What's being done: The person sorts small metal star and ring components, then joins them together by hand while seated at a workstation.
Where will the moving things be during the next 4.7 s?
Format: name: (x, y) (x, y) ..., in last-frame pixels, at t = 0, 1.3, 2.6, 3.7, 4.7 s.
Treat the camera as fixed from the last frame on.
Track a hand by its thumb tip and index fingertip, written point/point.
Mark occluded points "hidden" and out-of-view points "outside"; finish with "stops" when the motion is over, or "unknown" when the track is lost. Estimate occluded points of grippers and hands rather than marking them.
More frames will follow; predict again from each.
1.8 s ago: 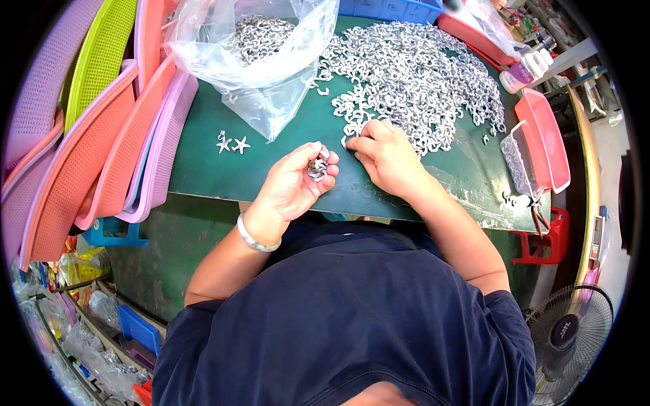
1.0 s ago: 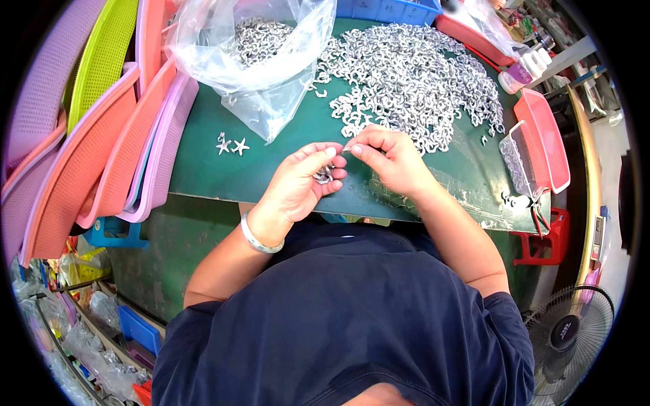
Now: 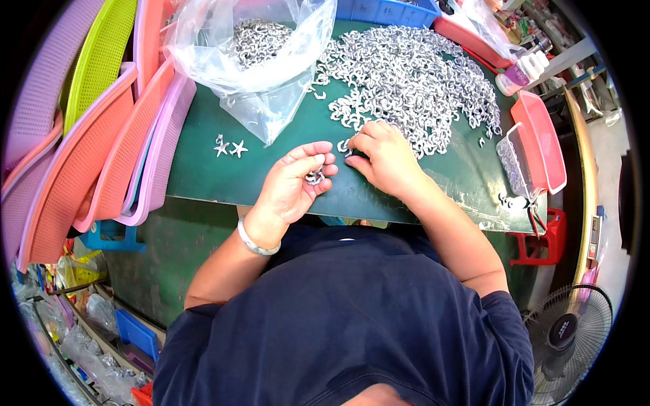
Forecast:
handful of silver crescent charms: (315, 177) (311, 175) (319, 157) hidden hidden
left hand: (319, 156)/(326, 148) (313, 152)/(323, 150) (318, 132)/(327, 138) (276, 22)/(275, 14) (357, 164)/(367, 137)
right hand: (353, 160)/(356, 149) (355, 145)/(352, 140) (349, 152)/(347, 138) (403, 155)/(397, 132) (416, 139)/(414, 132)

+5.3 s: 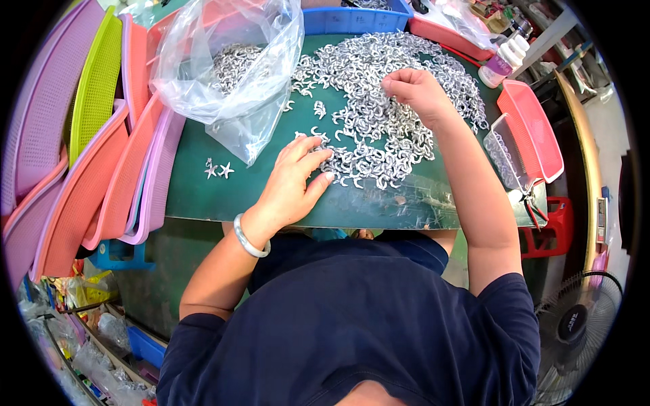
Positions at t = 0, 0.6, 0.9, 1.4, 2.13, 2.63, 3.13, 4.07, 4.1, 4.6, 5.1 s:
small silver cross charm: hidden (338, 140) (279, 161) hidden hidden (246, 174) stops
left hand: (327, 176)/(329, 153) (337, 147)/(339, 151) (277, 165)/(272, 167) (280, 170)/(278, 157) (256, 178)/(257, 167) (314, 172)/(311, 166) (305, 188)/(300, 176) (290, 176)/(291, 181) (285, 176)/(286, 182) (289, 183)/(291, 176) (296, 183)/(298, 180)
right hand: (382, 86)/(382, 87) (348, 133)/(343, 133) (380, 148)/(375, 140) (354, 165)/(352, 155) (347, 154)/(344, 151) (344, 156)/(336, 152) (329, 169)/(330, 164) (318, 175)/(319, 168) (319, 177)/(321, 170) (316, 181)/(316, 175) (319, 171)/(315, 161)

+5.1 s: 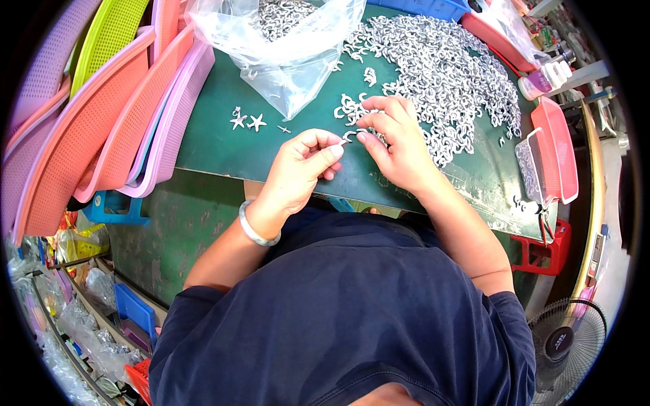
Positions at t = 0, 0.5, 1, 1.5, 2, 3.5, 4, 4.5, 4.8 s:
handful of silver crescent charms: hidden (314, 148) (331, 152) (323, 150) (333, 160) (326, 151) (336, 144) (343, 148) (338, 153)
left hand: (338, 148)/(340, 146) (319, 146)/(324, 138) (334, 137)/(336, 140) (320, 139)/(328, 133) (336, 136)/(346, 139) (312, 125)/(339, 127) (316, 122)/(347, 119) (323, 122)/(357, 123) (323, 128)/(353, 131)
right hand: (364, 141)/(363, 129) (356, 139)/(356, 132) (365, 134)/(364, 126) (366, 147)/(364, 133) (355, 145)/(358, 134) (366, 133)/(361, 130) (354, 146)/(351, 134) (354, 151)/(357, 144) (355, 148)/(356, 138)

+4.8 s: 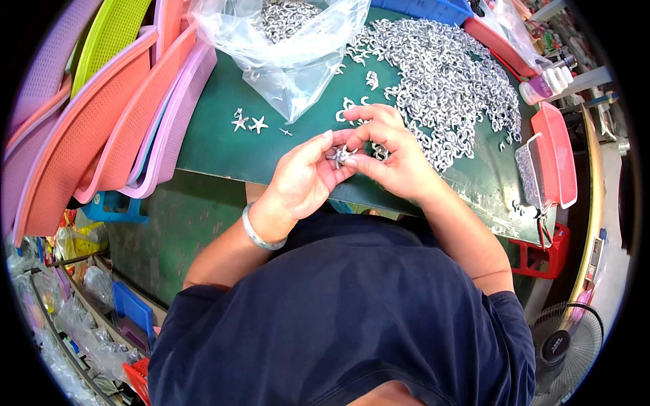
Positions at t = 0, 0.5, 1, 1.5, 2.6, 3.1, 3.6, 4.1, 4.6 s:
handful of silver crescent charms: (340, 156) (319, 164) (330, 156) (322, 158) (320, 157) (322, 156) (330, 155) (318, 153) (328, 149)
left hand: (325, 131)/(355, 135) (317, 140)/(333, 141) (330, 130)/(345, 132) (323, 137)/(335, 134) (331, 132)/(338, 130) (330, 133)/(339, 131) (337, 129)/(346, 132) (320, 140)/(320, 137) (330, 130)/(338, 123)
right hand: (357, 151)/(358, 142) (347, 120)/(345, 111) (369, 119)/(365, 107) (365, 116)/(358, 107) (355, 124)/(358, 116) (368, 126)/(361, 118) (359, 130)/(352, 125) (353, 125)/(355, 121) (359, 117)/(363, 117)

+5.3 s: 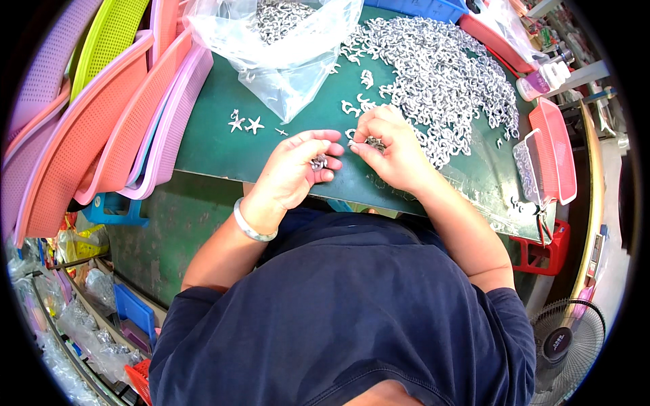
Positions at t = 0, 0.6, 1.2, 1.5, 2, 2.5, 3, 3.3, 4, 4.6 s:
handful of silver crescent charms: (319, 162) (316, 157) (327, 155) (322, 157) (339, 160) (328, 148) (323, 156) (334, 160) (259, 7) hidden
left hand: (326, 140)/(338, 138) (316, 138)/(323, 137) (328, 132)/(335, 139) (324, 135)/(328, 136) (344, 132)/(357, 140) (351, 146)/(352, 141) (327, 140)/(335, 136) (337, 135)/(351, 138) outside (371, 158)/(384, 143)
right hand: (357, 151)/(362, 144) (352, 140)/(356, 131) (362, 129)/(357, 119) (365, 143)/(364, 133) (370, 142)/(369, 135) (366, 147)/(365, 140) (366, 147)/(363, 139) (367, 140)/(361, 137) (411, 152)/(408, 143) (399, 172)/(404, 165)

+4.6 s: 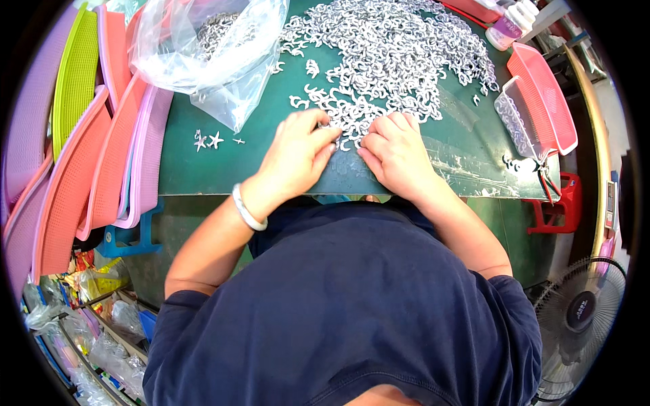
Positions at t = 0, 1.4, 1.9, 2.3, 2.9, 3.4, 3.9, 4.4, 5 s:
silver crescent charm: hidden hidden (332, 124) (307, 129) (292, 144) hidden hidden hidden hidden
left hand: (329, 146)/(338, 128) (322, 147)/(325, 133) (320, 122)/(327, 122) (302, 124)/(310, 128) (286, 133)/(297, 131) (295, 145)/(304, 131) (296, 141)/(306, 129) (308, 128)/(316, 126) (303, 136)/(305, 133)
right hand: (365, 154)/(367, 145) (376, 99)/(376, 96) (346, 121)/(342, 106) (365, 126)/(360, 117) (354, 114)/(349, 105) (333, 105)/(331, 99) (332, 104)/(331, 99) (322, 126)/(320, 123) (337, 115)/(331, 110)

